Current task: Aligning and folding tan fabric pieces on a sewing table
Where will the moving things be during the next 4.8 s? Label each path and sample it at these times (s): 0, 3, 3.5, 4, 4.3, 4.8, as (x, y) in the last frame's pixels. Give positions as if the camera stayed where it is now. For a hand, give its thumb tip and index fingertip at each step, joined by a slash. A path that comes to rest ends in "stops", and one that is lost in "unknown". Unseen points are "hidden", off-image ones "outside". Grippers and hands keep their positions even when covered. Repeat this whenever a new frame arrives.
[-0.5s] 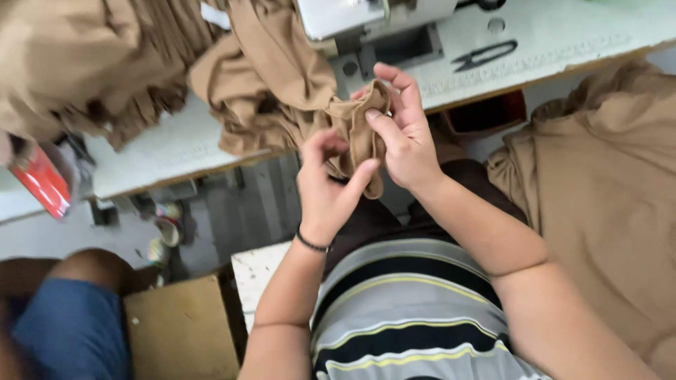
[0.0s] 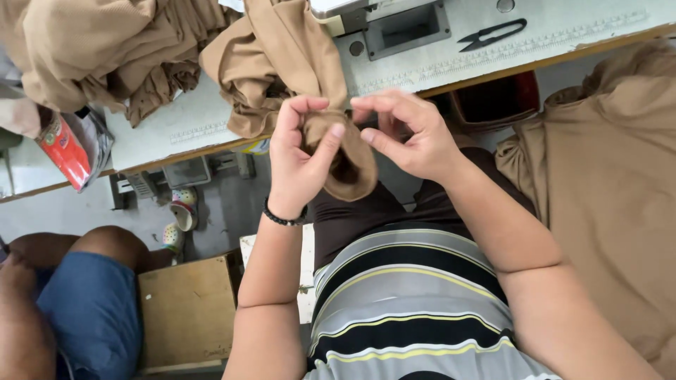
tan shirt: (290, 90) (286, 234) (196, 306) (266, 252) (279, 252) (279, 252)
tan shirt: (90, 37) hidden hidden hidden hidden outside
left hand: (333, 127)/(322, 101) (155, 224)/(156, 207) outside (323, 273)/(308, 255) (284, 218)/(280, 219) outside

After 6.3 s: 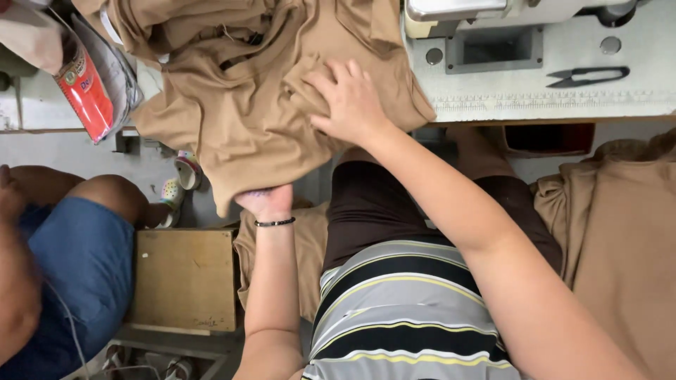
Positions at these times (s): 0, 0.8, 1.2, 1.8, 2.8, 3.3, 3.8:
tan shirt: (269, 106) (291, 95) (362, 133) (419, 187) (421, 80) (413, 72) hidden
long tan fabric strip: (306, 87) (644, 11) outside stops
tan fabric strip: (306, 95) (655, 11) outside stops
left hand: (271, 151)/(275, 136) (289, 149)/(279, 145) (408, 264)/(414, 187) (192, 93)/(185, 139) outside outside unknown
right hand: (308, 112)/(307, 75) (573, 46)/(612, 32) (389, 226)/(381, 232) outside (522, 30)/outside (453, 45)/outside (456, 46)/(455, 31)

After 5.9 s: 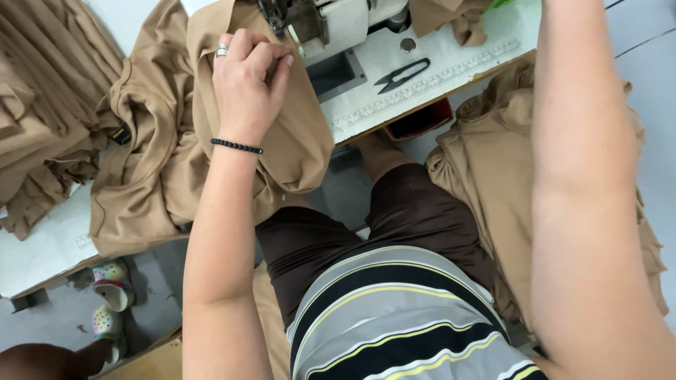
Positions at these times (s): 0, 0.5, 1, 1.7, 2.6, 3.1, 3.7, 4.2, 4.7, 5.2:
tan shirt: (195, 142) (191, 141) (237, 122) stops
long tan fabric strip: (431, 15) (380, 41) (331, 66) (336, 108) (312, 207) (285, 135) (285, 127) (289, 159) (286, 168) (296, 151)
left hand: (284, 54)/(283, 58) (296, 51)/(284, 49) (227, 77)/(230, 76) (301, 126)/(289, 86) (152, 252)/(152, 222) unknown

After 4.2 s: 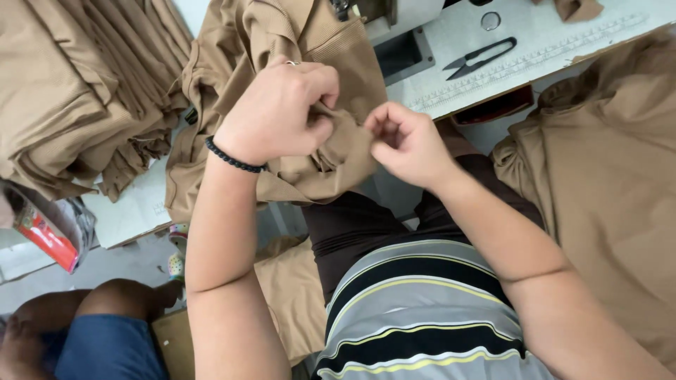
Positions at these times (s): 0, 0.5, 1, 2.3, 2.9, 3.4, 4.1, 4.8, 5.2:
long tan fabric strip: (338, 142) (335, 154) (346, 136) (342, 136) (346, 127) (335, 132) (345, 151) (448, 189) (286, 82)
left hand: (316, 122)/(324, 110) (324, 129)/(326, 126) (334, 116)/(339, 102) (331, 129)/(328, 148) (343, 134)/(337, 137) (345, 178)/(366, 164) (255, 153)/(257, 114) (265, 274)/(310, 214) (205, 22)/outside
right hand: (378, 152)/(371, 135) (344, 139)/(346, 131) (364, 124)/(377, 114) (374, 153)/(374, 151) (378, 135)/(377, 137) (366, 119)/(354, 128) (433, 180)/(400, 198) (556, 99)/(529, 140) (322, 45)/(319, 52)

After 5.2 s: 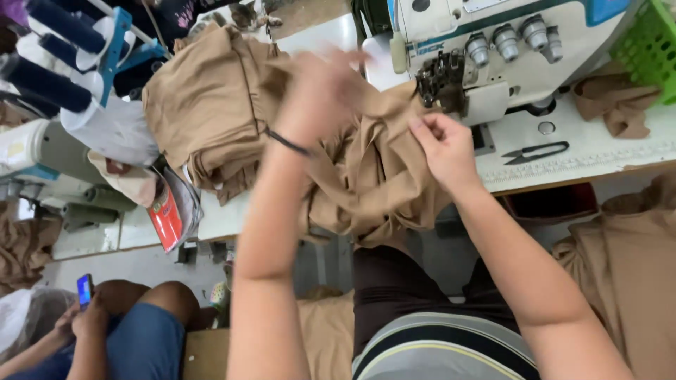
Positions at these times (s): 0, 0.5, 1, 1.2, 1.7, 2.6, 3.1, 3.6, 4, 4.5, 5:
tan shirt: (370, 185) (370, 185) (370, 185) (370, 185) (421, 134) (407, 119) (399, 126) (395, 125) (393, 124) (396, 123) (401, 125)
long tan fabric strip: (380, 142) (417, 178) (406, 162) (412, 167) (414, 167) (412, 150) (410, 157) (409, 157) (409, 153) (408, 154) (414, 188)
left hand: (341, 98)/(355, 74) (426, 140)/(425, 133) (395, 137)/(400, 137) (403, 148)/(404, 148) (412, 152)/(413, 149) (418, 174)/(421, 179) (413, 184)/(416, 187) (411, 182)/(415, 190) (416, 176)/(418, 182) (424, 183)/(419, 176) (426, 174)/(423, 173)
right hand: (413, 122)/(409, 127) (435, 178)/(428, 179) (426, 156)/(441, 156) (420, 169)/(436, 153) (429, 159)/(446, 150) (431, 180)/(451, 172) (431, 187)/(447, 184) (431, 188)/(444, 187) (433, 187)/(445, 189) (426, 193)/(450, 185) (441, 193)/(466, 180)

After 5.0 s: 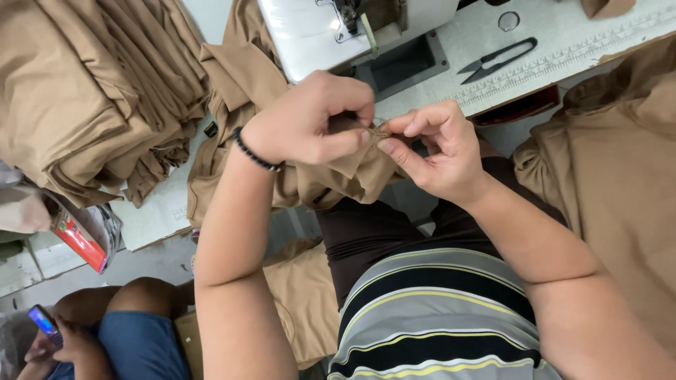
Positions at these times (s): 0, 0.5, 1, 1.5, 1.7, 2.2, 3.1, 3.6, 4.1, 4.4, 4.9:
tan shirt: (264, 137) (272, 132) (267, 138) (263, 140) (260, 142) (254, 147) (253, 149) (252, 150) (242, 144) (240, 145) (257, 169)
long tan fabric strip: (349, 153) (276, 110) (274, 122) (271, 122) (269, 122) (265, 124) (269, 125) (268, 121) (264, 117) (255, 101) (239, 91)
left hand: (360, 133)/(356, 132) (356, 161)/(353, 165) (359, 179)/(351, 193) (357, 182)/(355, 196) (356, 178)/(352, 197) (353, 177)/(350, 189) (354, 179)/(350, 192) (351, 174)/(352, 178) (362, 184)/(345, 177) (351, 162)/(332, 151) (329, 124)/(320, 126)
right hand: (385, 148)/(412, 129) (379, 161)/(401, 134) (378, 166)/(404, 149) (377, 167)/(404, 163) (375, 171)/(401, 172) (369, 170)/(396, 177) (373, 169)/(402, 172) (362, 184)/(397, 179) (371, 178)/(403, 171) (367, 160)/(388, 162) (364, 125)/(360, 134)

